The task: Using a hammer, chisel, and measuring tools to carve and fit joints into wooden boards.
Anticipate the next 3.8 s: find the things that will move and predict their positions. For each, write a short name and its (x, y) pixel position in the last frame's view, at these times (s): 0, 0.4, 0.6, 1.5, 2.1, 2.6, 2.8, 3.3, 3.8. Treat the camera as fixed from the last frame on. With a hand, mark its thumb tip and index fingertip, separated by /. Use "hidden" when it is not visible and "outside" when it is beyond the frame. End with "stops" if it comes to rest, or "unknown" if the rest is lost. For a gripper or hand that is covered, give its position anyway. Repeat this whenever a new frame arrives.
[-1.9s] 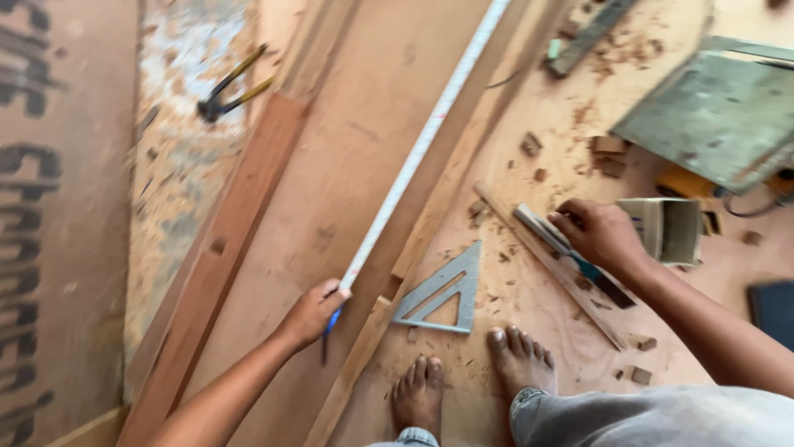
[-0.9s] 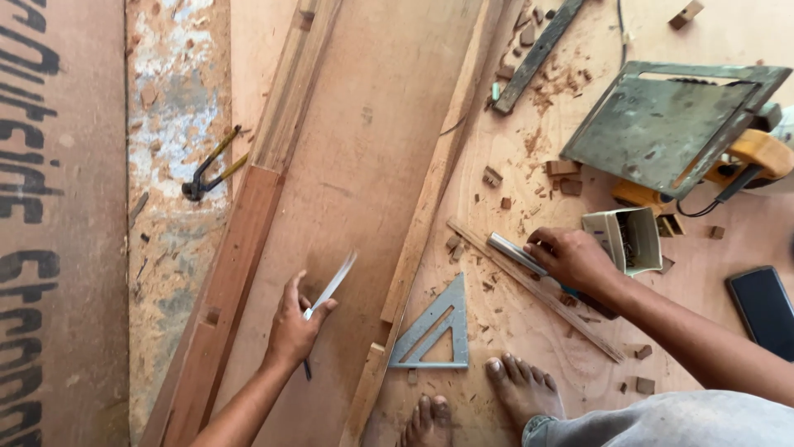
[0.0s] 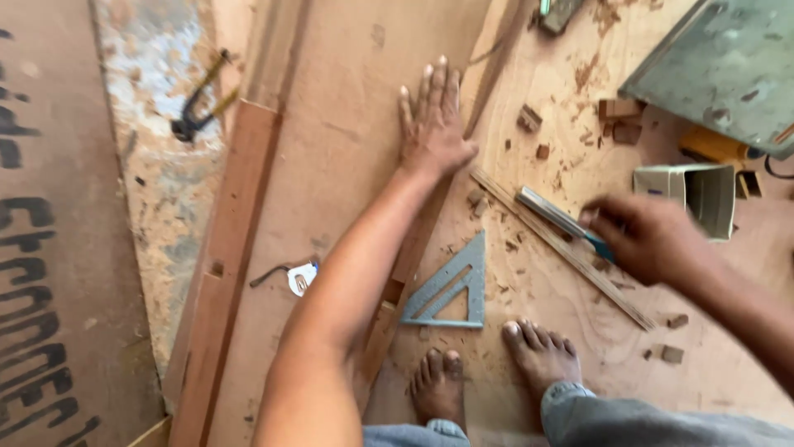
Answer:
hammer with dark wooden handle: (562, 12) (562, 12) (562, 12) (735, 40) (784, 0) outside outside outside outside
right hand: (584, 219)/(586, 213) (623, 0)/(629, 6) outside (649, 118)/(678, 85) (705, 110)/(730, 88) (669, 46)/(695, 21) (655, 40)/(686, 5) (636, 34)/outside (633, 32)/outside

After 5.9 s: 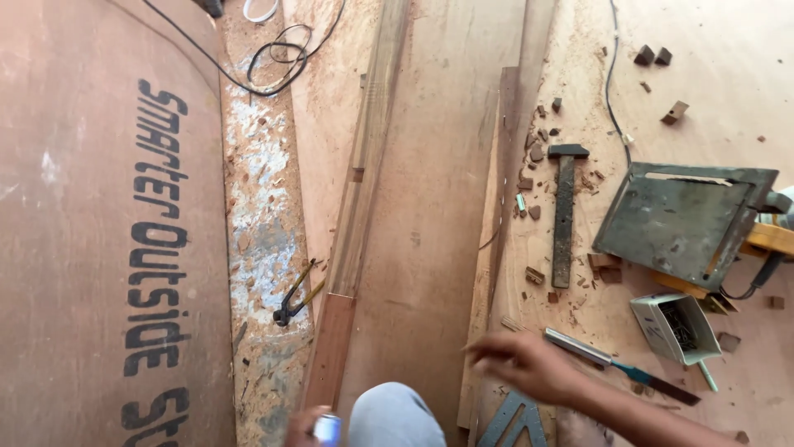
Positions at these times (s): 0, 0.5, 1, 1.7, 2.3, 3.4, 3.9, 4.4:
white and blue tape measure: hidden hidden (427, 402) (474, 238) (476, 268) (479, 274) (444, 263) (420, 283)
hammer with dark wooden handle: (564, 209) (564, 209) (564, 209) (564, 209) (564, 209) (564, 209) (564, 209) (581, 194)
right hand: (480, 367)/(463, 353) (563, 285)/(550, 271) (598, 205)/(599, 189) (586, 264)/(581, 253) (578, 267)/(576, 257) (557, 262)/(563, 235) (561, 259)/(601, 217) (577, 221)/(580, 225)

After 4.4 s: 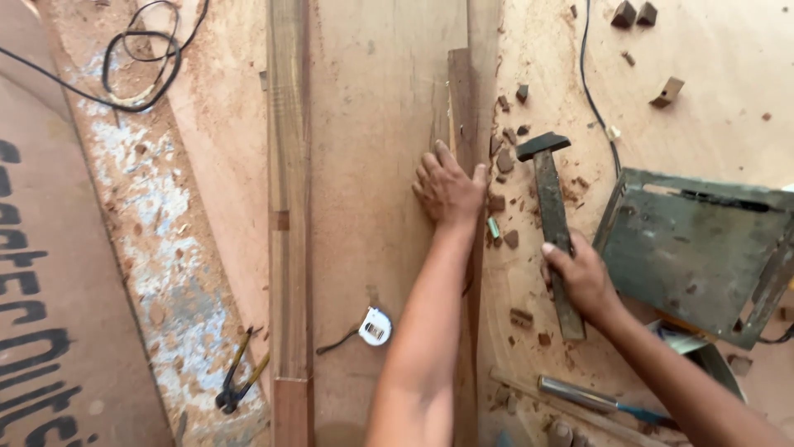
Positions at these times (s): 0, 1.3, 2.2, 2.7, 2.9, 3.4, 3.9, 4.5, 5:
hammer with dark wooden handle: (553, 223) (518, 179) (498, 184) (508, 183) (510, 176) (501, 172) (509, 164) (531, 149) (534, 145)
left hand: (482, 166)/(435, 143) (473, 162)/(444, 150) (468, 162)/(443, 156) stops
right hand: (547, 248)/(549, 248) (537, 226)/(547, 198) (515, 228)/(524, 200) (518, 226)/(530, 202) (518, 217)/(532, 186) (514, 221)/(530, 194) (520, 221)/(538, 186) (528, 199)/(557, 147) (532, 198)/(547, 165)

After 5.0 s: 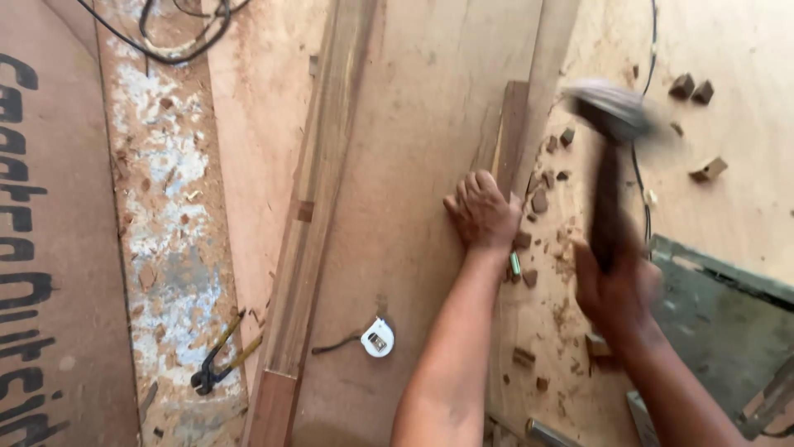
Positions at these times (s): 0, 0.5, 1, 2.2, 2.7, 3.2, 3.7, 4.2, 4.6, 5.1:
hammer with dark wooden handle: (609, 199) (626, 210) (585, 281) outside outside outside outside outside outside outside
left hand: (516, 195)/(489, 182) (513, 200)/(488, 187) (518, 211)/(487, 182) (454, 431)/(426, 386) outside/(410, 432) outside outside outside outside outside
right hand: (582, 246)/(607, 218) (579, 254)/(624, 225) (567, 322)/(592, 292) outside/(616, 446) outside outside outside outside outside outside

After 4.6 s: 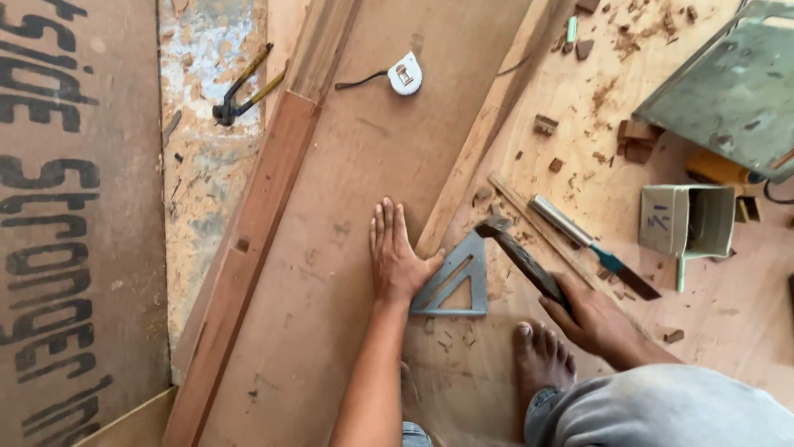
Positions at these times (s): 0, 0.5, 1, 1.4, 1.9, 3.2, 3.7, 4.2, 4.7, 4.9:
hammer with dark wooden handle: (531, 269) (509, 254) (486, 250) (593, 237) (544, 216) (480, 243) (471, 238) (478, 236) (480, 246) (518, 282)
left hand: (440, 251)/(394, 201) (439, 249)/(392, 199) (438, 245)/(394, 198) (439, 243)/(397, 198) (437, 244)/(399, 201) (436, 224)/(386, 195) (438, 233)/(380, 191) (435, 230)/(380, 190) (433, 235)/(382, 190) (436, 231)/(412, 182)
right hand: (543, 300)/(549, 278) (526, 290)/(531, 262) (513, 283)/(519, 261) (544, 291)/(546, 273) (521, 273)/(527, 268) (508, 260)/(512, 243) (498, 267)/(501, 248) (500, 268)/(507, 249) (498, 277)/(507, 259) (519, 305)/(523, 304)

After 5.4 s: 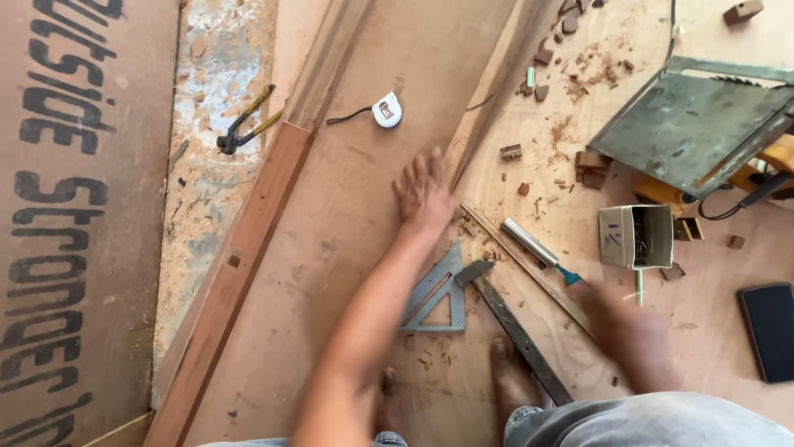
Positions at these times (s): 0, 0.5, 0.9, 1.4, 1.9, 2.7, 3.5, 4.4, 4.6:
hammer with dark wooden handle: (515, 333) (515, 333) (515, 333) (515, 333) (515, 333) (524, 305) (529, 188) (509, 191) (640, 161)
small metal nail: hidden hidden hidden hidden (594, 259) (475, 125) (475, 134) hidden hidden
left hand: (453, 201)/(431, 147) (469, 173)/(457, 111) (483, 151)/(465, 93) (483, 160)/(464, 99) (586, 257)/(594, 249) (471, 127)/(475, 125) (471, 135)/(472, 129) (464, 163)/(429, 114) (466, 163)/(430, 115)
right hand: (577, 304)/(583, 295) (646, 248)/(652, 240) (660, 247)/(663, 245) (667, 248)/(671, 241) (600, 267)/(605, 254) (534, 336)/(541, 317) (539, 243)/(554, 220) (526, 241)/(533, 216) (555, 229)/(558, 233)

